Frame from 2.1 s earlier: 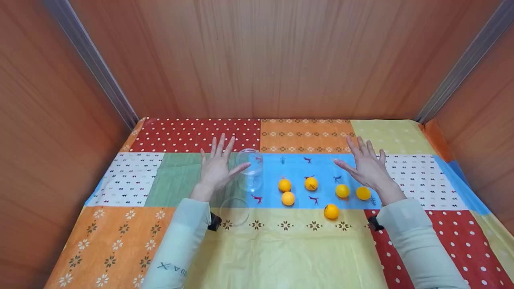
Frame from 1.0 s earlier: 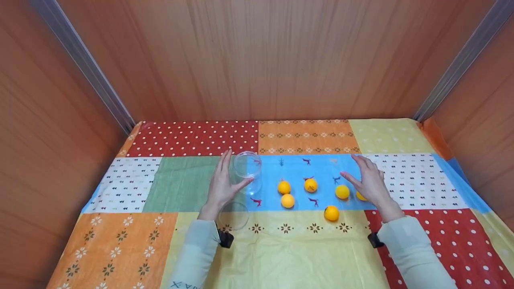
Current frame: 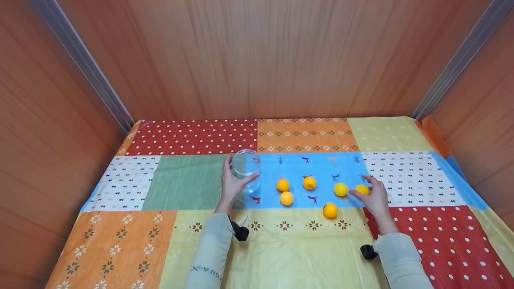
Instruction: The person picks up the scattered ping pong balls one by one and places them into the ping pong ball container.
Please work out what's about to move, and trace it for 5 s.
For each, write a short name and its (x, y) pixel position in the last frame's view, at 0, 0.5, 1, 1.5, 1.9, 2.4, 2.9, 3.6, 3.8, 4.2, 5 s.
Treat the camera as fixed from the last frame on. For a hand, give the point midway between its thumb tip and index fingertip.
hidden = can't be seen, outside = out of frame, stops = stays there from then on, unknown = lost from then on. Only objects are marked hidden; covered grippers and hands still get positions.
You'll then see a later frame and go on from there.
orange ping pong ball: (362, 191) (361, 191) (361, 191) (350, 185) (330, 178) (301, 167) (274, 157) (252, 154) (249, 160) (245, 171) (245, 171)
right hand: (354, 183) (356, 188) (356, 188) (345, 183) (324, 177) (295, 166) (268, 156) (246, 153) (247, 152) (254, 155) (285, 174)

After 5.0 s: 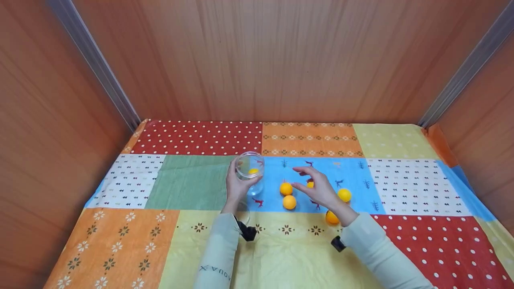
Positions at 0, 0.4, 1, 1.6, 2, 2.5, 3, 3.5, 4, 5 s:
orange ping pong ball: (332, 218) (332, 218) (332, 218) (332, 217) (332, 217) (325, 212) (310, 203) (291, 187) (275, 171) hidden
right hand: (289, 177) (305, 192) (320, 205) (322, 215) (324, 217) (316, 212) (301, 203) (282, 187) (266, 171) (250, 155)

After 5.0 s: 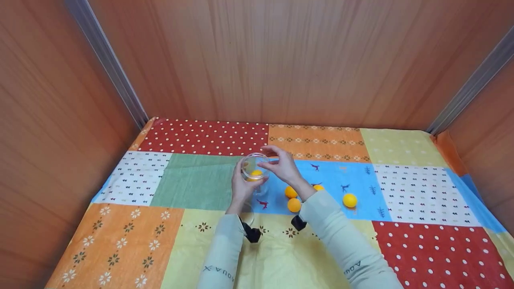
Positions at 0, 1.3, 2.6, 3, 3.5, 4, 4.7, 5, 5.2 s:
orange ping pong ball: (349, 201) (349, 201) (349, 201) (350, 204) (343, 198) (326, 187) (297, 169) (285, 164) (278, 162)
right hand: (256, 156) (317, 172) (342, 194) (341, 200) (335, 195) (318, 184) (289, 167) (278, 161) (270, 158)

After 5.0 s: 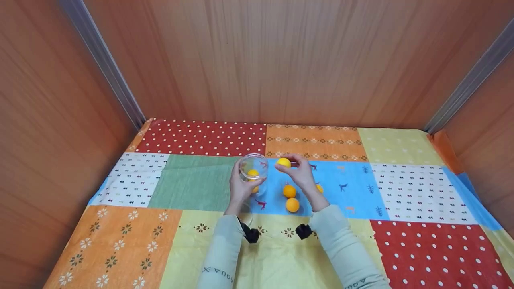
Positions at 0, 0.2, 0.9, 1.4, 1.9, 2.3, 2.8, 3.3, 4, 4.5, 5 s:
orange ping pong ball: (283, 165) (276, 162) (261, 161) (260, 173) stops
orange ping pong ball with dark logo: (319, 189) (319, 189) (319, 189) (319, 189) (319, 189) (319, 189) (319, 189) (316, 191) (316, 190) (312, 187) (304, 181)
right hand: (275, 161) (268, 159) (255, 156) (268, 157) (285, 165) (296, 174) (304, 183) (308, 190) (309, 190) (305, 186) (298, 180)

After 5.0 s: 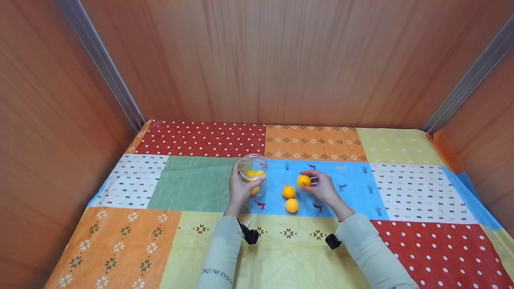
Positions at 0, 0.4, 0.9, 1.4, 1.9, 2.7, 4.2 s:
orange ping pong ball with dark logo: (304, 181) (295, 175) (281, 169) (267, 164) (259, 163) (247, 174) (247, 174)
right hand: (297, 181) (288, 175) (276, 168) (261, 164) (253, 162) (267, 171) (288, 197)

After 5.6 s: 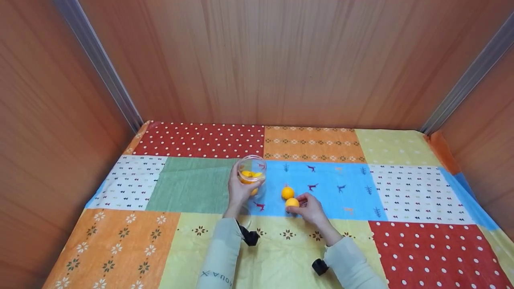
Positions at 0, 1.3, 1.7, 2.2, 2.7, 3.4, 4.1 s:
light orange ping pong ball: (292, 205) (273, 177) (264, 169) (259, 164) (254, 168) stops
right hand: (288, 204) (268, 177) (261, 168) (255, 163) (262, 164) (273, 179) (279, 191)

